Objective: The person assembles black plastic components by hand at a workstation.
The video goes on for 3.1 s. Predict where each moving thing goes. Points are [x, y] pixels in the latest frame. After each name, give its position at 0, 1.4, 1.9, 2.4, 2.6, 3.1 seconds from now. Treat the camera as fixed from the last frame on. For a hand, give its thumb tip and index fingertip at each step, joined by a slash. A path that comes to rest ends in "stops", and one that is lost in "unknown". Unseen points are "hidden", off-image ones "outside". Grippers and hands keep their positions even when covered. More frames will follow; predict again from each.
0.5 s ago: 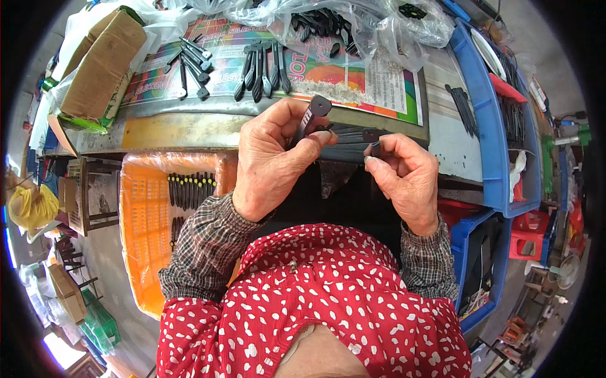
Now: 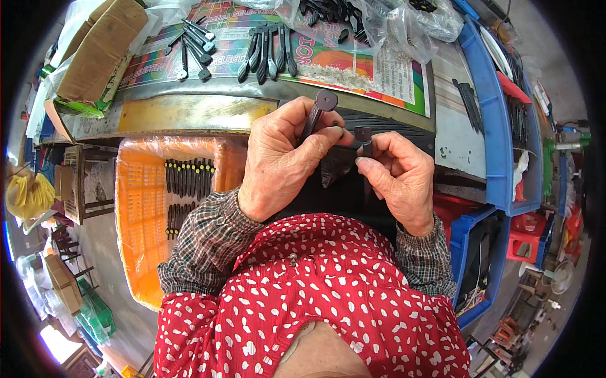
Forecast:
black plastic arm with round head: [315, 115] [313, 121] [315, 122] [311, 124] [307, 127] [326, 162]
flat black plastic strip: [366, 161] [344, 174] stops
left hand: [336, 131]/[338, 128] [332, 140]/[334, 136] [334, 142]/[333, 133] [327, 140]/[325, 123] [309, 140]/[309, 134] [322, 173]/[323, 166]
right hand: [362, 166]/[365, 154] [340, 176]/[340, 167] [339, 178]/[339, 170] [338, 178]/[337, 163] [339, 176]/[339, 154] [341, 177]/[342, 146]

